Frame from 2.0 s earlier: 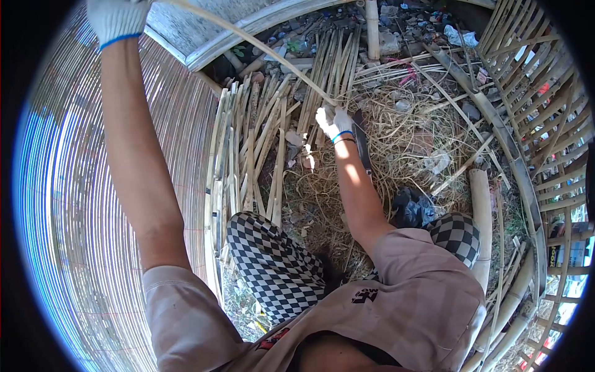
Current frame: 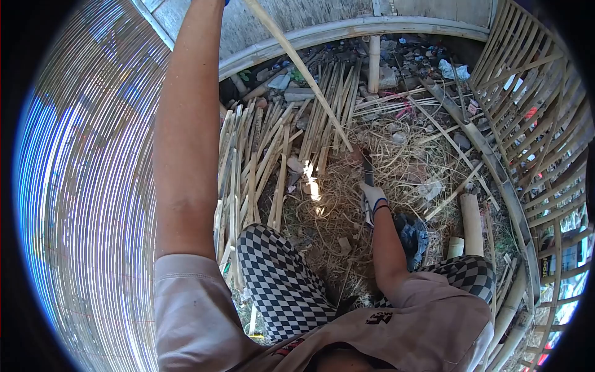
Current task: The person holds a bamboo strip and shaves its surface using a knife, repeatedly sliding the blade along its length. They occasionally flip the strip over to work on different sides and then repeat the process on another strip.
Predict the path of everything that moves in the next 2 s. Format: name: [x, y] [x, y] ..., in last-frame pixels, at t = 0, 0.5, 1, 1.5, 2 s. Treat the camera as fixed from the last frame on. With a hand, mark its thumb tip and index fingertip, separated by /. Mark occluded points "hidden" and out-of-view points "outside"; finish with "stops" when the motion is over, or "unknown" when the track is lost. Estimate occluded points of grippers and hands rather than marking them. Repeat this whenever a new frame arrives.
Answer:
long thin bamboo strip: hidden hidden [280, 36] [293, 29] [294, 33]
long dark-bladed knife: hidden hidden [349, 59] [353, 66] [364, 60]

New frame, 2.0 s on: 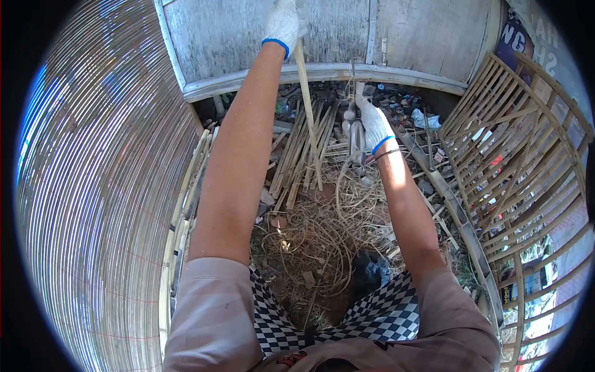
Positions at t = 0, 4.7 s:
long thin bamboo strip: [302, 74] [294, 117]
long dark-bladed knife: [354, 110] [328, 214]
left hand: outside/[297, 5] [247, 3]/[254, 21]
right hand: [358, 98]/[351, 107] [324, 218]/[328, 217]

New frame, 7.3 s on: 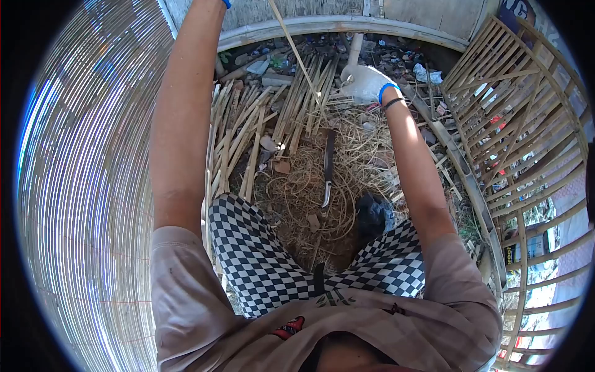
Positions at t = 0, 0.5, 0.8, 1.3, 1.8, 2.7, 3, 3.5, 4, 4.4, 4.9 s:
long thin bamboo strip: [267, 51] [229, 67] [218, 78] [221, 82] [215, 82] [206, 91] [199, 92] [203, 94] [216, 92] [211, 93] [211, 95]
long dark-bladed knife: [329, 166] [325, 165] [326, 168] [327, 168] [328, 169] [316, 105] [281, 108] [254, 111] [257, 108] [265, 112] [296, 134]

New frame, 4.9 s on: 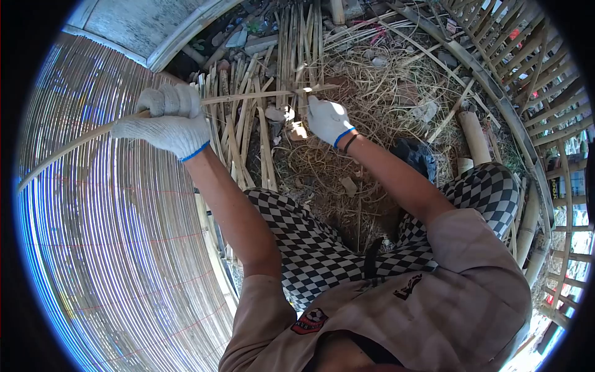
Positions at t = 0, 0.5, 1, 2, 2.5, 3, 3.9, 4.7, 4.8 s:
long thin bamboo strip: [163, 108] [177, 12] outside outside outside outside outside outside outside
long dark-bladed knife: [300, 97] [318, 77] [313, 61] [323, 75] [334, 89] [319, 73] [281, 16] [272, 45] [267, 43]
left hand: [111, 147]/[160, 122] [113, 16]/[168, 25] outside outside outside outside outside outside outside
right hand: [311, 112]/[315, 108] [330, 106]/[335, 102] [319, 85]/[322, 86] [326, 93]/[330, 94] [336, 106]/[338, 105] [329, 99]/[332, 97] [301, 47]/[301, 35] [288, 78]/[292, 76] [287, 75]/[292, 73]

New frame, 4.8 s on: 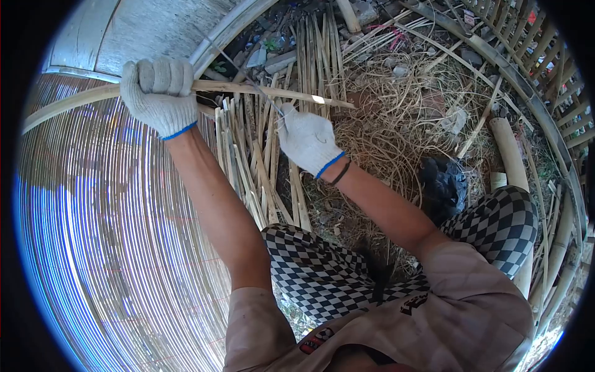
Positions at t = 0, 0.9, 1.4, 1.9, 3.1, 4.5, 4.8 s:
long thin bamboo strip: [163, 86] [199, 66] [207, 73] [213, 76] [275, 37] [244, 67] [243, 72]
long dark-bladed knife: [263, 94] [316, 93] [329, 102] [327, 100] [343, 98] [358, 120] [359, 123]
left hand: [131, 62]/[145, 99] [181, 34]/[189, 66] [188, 43]/[201, 70] [196, 49]/[209, 77] [269, 8]/[270, 39] [229, 42]/[241, 67] [219, 71]/[248, 63]
right hand: [288, 124]/[293, 119] [318, 116]/[322, 111] [329, 126]/[333, 122] [328, 122]/[331, 120] [349, 117]/[354, 119] [359, 138]/[362, 131] [362, 143]/[365, 139]

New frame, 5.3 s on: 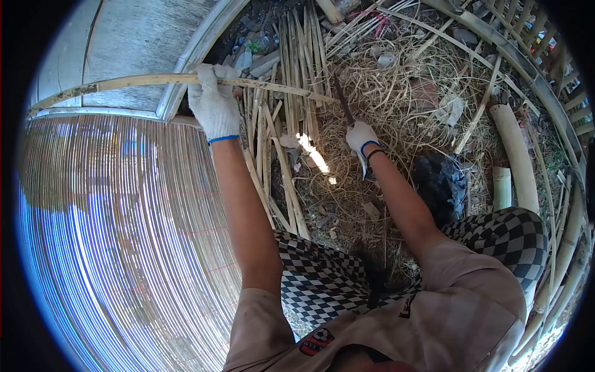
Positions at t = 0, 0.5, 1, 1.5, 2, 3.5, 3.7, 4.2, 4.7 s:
long thin bamboo strip: [205, 80] [197, 101] [194, 117] [190, 111] [198, 112] [211, 165] [207, 159] [207, 138] [204, 153]
long dark-bladed knife: [348, 113] [306, 102] [317, 106] [313, 106] [317, 107] [336, 120] [290, 116] [301, 112] [302, 107]
left hand: [199, 66]/[212, 74] [171, 99]/[206, 96] [165, 120]/[199, 119] [168, 104]/[198, 116] [185, 92]/[196, 118] [200, 145]/[220, 164] [193, 142]/[221, 159] [183, 161]/[213, 133] [181, 179]/[219, 151]
right hand: [349, 127]/[353, 131] [311, 127]/[313, 123] [322, 126]/[325, 124] [319, 125]/[325, 122] [319, 124]/[324, 121] [339, 143]/[343, 144] [308, 140]/[310, 138] [316, 130]/[329, 136] [313, 129]/[319, 131]

